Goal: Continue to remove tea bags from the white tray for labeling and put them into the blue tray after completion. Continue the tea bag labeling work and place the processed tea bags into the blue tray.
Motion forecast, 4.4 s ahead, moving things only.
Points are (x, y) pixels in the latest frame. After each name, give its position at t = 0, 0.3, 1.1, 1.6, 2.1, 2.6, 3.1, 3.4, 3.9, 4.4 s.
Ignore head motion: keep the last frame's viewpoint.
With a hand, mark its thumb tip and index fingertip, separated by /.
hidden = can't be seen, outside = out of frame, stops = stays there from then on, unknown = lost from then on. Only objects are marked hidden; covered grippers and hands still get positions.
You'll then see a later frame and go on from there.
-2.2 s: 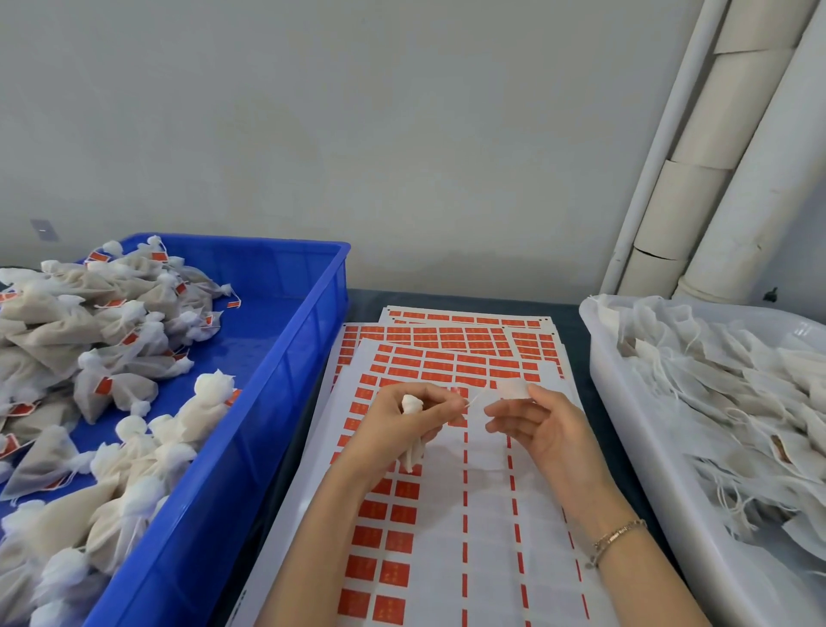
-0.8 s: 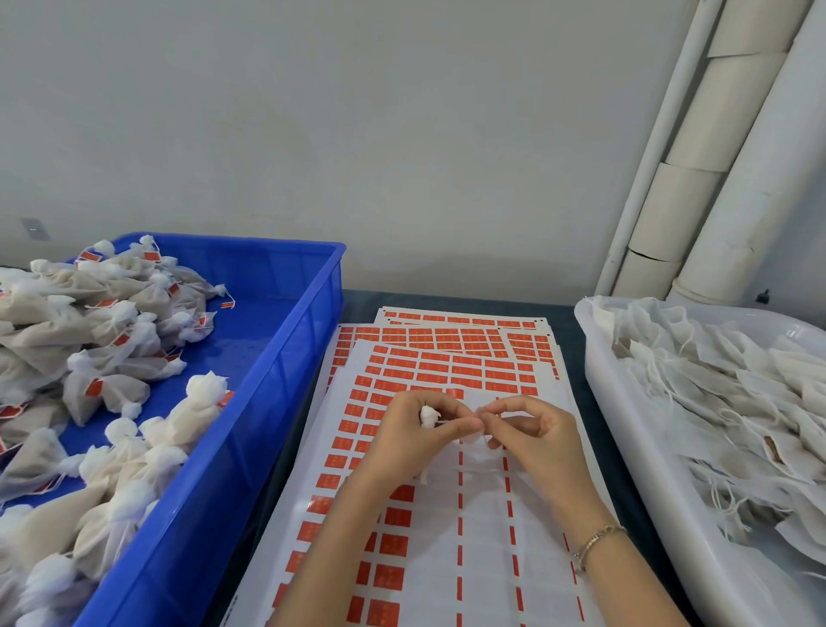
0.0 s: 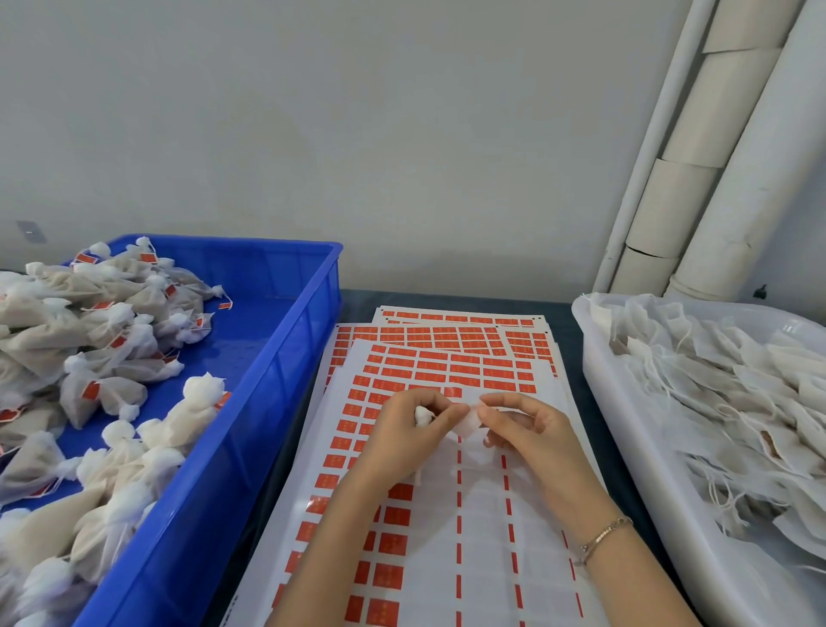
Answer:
white drawstring tea bag: (422, 433) (419, 430) (417, 432) (412, 437) (412, 438) (414, 439) (418, 437) (422, 439) (438, 435) (407, 389)
left hand: (468, 402)/(467, 413) (462, 394)/(461, 404) (461, 400)/(468, 414) (456, 392)/(460, 414) (456, 392)/(460, 415) (457, 395)/(465, 406) (467, 403)/(469, 409) (465, 405)/(468, 421) (446, 421)/(435, 390) (395, 377)/(400, 358)
right hand: (480, 402)/(482, 395) (482, 401)/(482, 386) (475, 412)/(478, 401) (474, 424)/(472, 400) (472, 427)/(466, 404) (469, 413)/(470, 394) (465, 421)/(468, 414) (471, 421)/(474, 413) (459, 427)/(464, 403) (383, 404)/(390, 378)

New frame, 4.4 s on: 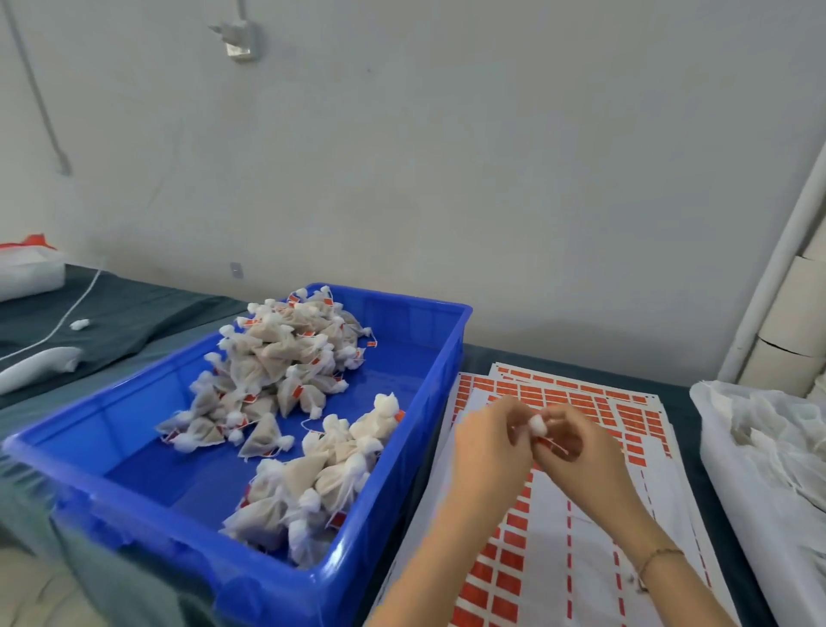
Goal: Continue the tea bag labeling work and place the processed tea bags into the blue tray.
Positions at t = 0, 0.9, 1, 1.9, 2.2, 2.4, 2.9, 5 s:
white drawstring tea bag: (532, 433) (371, 419) (354, 418) stops
white drawstring tea bag: hidden hidden hidden hidden outside outside outside (552, 515)
left hand: (530, 419)/(535, 406) (436, 400)/(442, 387) (527, 421)/(535, 410) (823, 551)/(825, 551) outside outside outside (568, 464)/(574, 470)
right hand: (518, 439)/(527, 419) (435, 473)/(430, 452) (507, 503)/(508, 483) outside outside outside outside (591, 483)/(591, 489)

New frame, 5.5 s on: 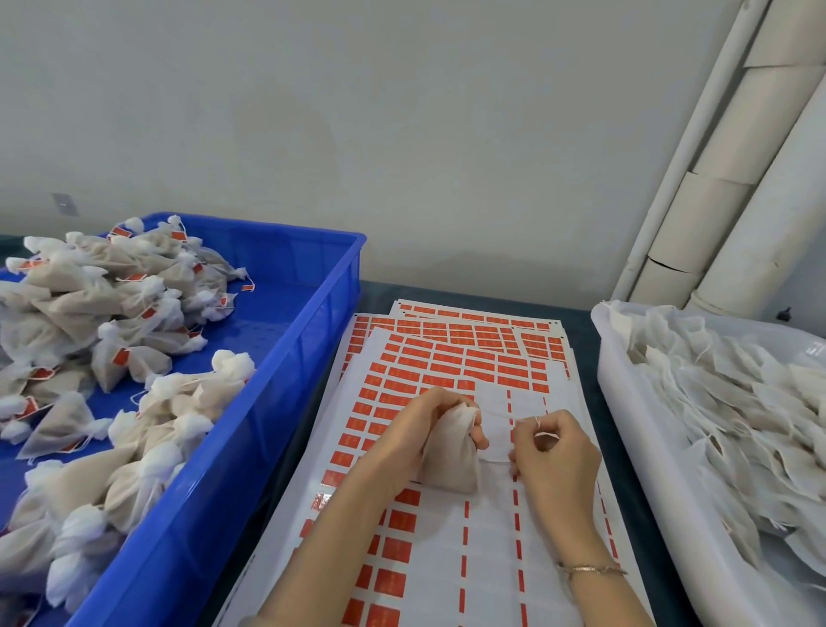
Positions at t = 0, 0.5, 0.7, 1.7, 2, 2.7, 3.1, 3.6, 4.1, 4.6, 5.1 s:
white drawstring tea bag: (452, 452) (473, 456) (495, 449) (448, 394) (467, 393) (482, 427) (469, 427) (476, 436) (474, 440) (469, 437) (470, 454)
left hand: (458, 403)/(473, 420) (484, 409)/(487, 421) (489, 412)/(495, 418) (456, 396)/(460, 390) (468, 395)/(477, 384) (483, 404)/(489, 409) (474, 401)/(472, 403) (476, 411)/(475, 403) (487, 420)/(489, 417) (476, 368)/(489, 393) (493, 418)/(496, 399)
right hand: (519, 416)/(524, 426) (568, 388)/(548, 379) (598, 389)/(577, 371) (474, 426)/(476, 430) (472, 429)/(461, 416) (497, 419)/(496, 405) (496, 419)/(507, 413) (487, 436)/(492, 418) (483, 438)/(488, 411) (473, 435)/(485, 424) (494, 427)/(491, 436)

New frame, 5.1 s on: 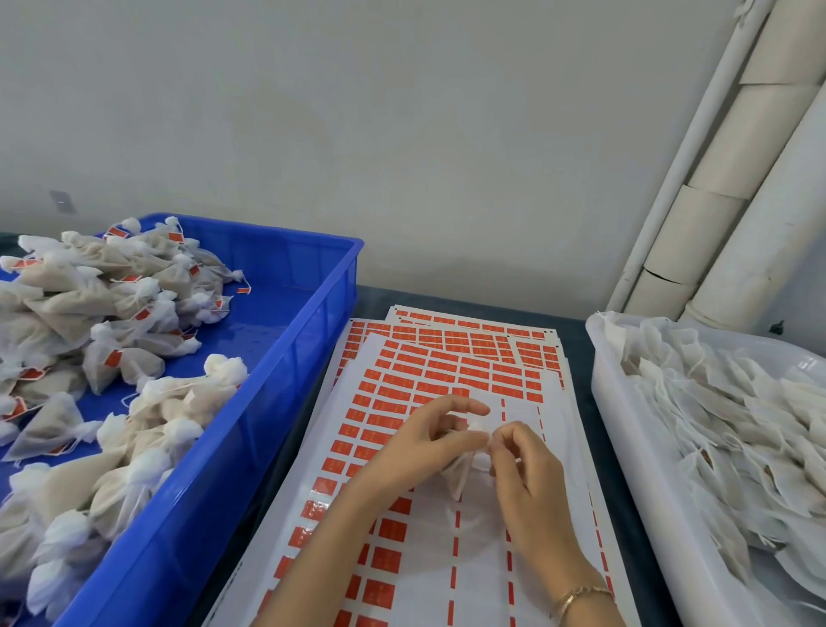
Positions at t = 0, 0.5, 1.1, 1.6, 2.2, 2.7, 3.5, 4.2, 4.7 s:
white drawstring tea bag: (462, 463) (462, 465) (468, 467) (437, 432) (410, 417) (400, 411) hidden hidden hidden
left hand: (486, 428)/(489, 409) (485, 422)/(495, 433) (489, 429)/(495, 444) (457, 398)/(455, 420) (443, 371)/(440, 367) (425, 393)/(440, 393) (457, 433)/(455, 404) (465, 431)/(459, 413) (459, 424)/(457, 419)
right hand: (487, 436)/(483, 445) (514, 425)/(509, 433) (506, 420)/(498, 424) (506, 416)/(494, 417) (496, 423)/(485, 437) (457, 431)/(469, 394) (457, 437)/(463, 397) (462, 439)/(469, 416) (464, 438)/(470, 415)

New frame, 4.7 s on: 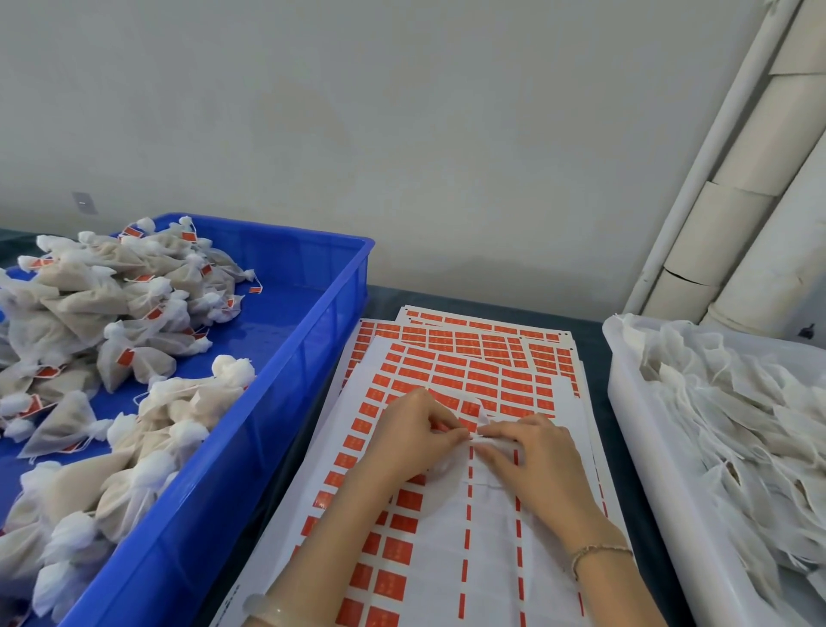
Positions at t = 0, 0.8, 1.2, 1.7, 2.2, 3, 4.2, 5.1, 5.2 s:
white drawstring tea bag: hidden hidden hidden (430, 409) (426, 426) (427, 415) (439, 422) (436, 414) (435, 414)
small red label: (466, 434) (461, 428) (426, 380) (470, 417) (495, 424) (518, 415) (504, 413) (492, 421) (492, 421)
left hand: (469, 428)/(467, 423) (464, 419)/(463, 416) (424, 370)/(421, 369) (467, 403)/(464, 409) (455, 380)/(473, 384) (464, 409)/(470, 394) (487, 433)/(487, 426) (483, 419)/(480, 416) (482, 418)/(480, 415)
right hand: (474, 443)/(481, 419) (474, 441)/(481, 419) (474, 445)/(481, 421) (471, 422)/(482, 396) (497, 417)/(504, 399) (522, 409)/(527, 394) (510, 403)/(514, 398) (496, 410)/(499, 405) (495, 410)/(498, 405)

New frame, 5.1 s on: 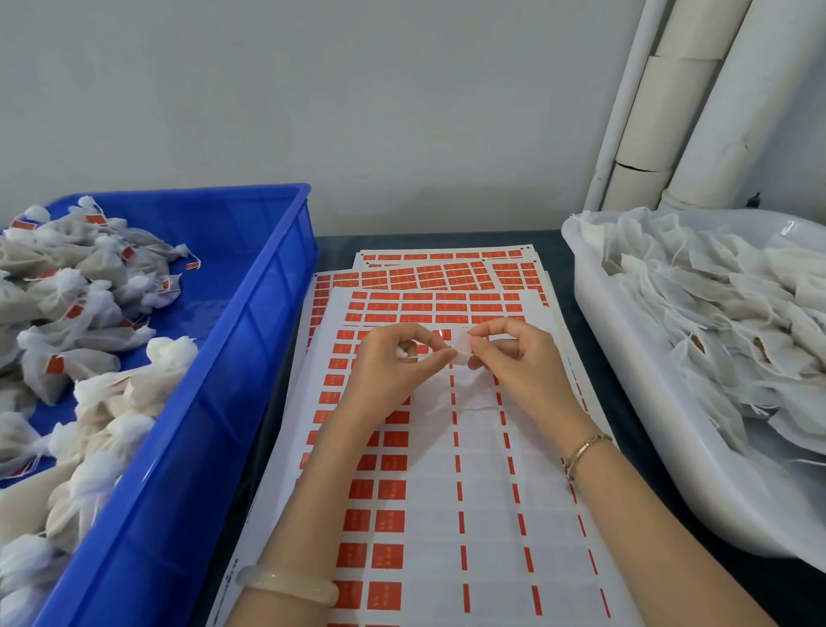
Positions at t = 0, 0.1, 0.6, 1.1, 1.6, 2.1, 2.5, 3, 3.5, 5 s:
white drawstring tea bag: (407, 352) (406, 352) (405, 353) (405, 359) (400, 387) (402, 389) (405, 390) (406, 352) (399, 381) outside
small red label: (462, 345) (462, 345) (453, 341) (459, 341) (447, 339) (446, 341) (454, 346) (463, 341) (451, 355) outside
left hand: (456, 346)/(451, 343) (454, 345)/(451, 343) (447, 341)/(446, 342) (452, 345)/(455, 343) (438, 336)/(447, 347) (437, 332)/(445, 345) (451, 334)/(455, 340) (439, 343)/(443, 334) (419, 354)/(411, 358) (547, 326)/(553, 304)
right hand: (467, 334)/(469, 329) (466, 334)/(468, 329) (455, 339)/(463, 313) (462, 338)/(466, 327) (457, 347)/(455, 328) (456, 351)/(452, 331) (453, 349)/(453, 327) (463, 343)/(467, 337) (453, 355)/(456, 347) (508, 359)/(491, 344)

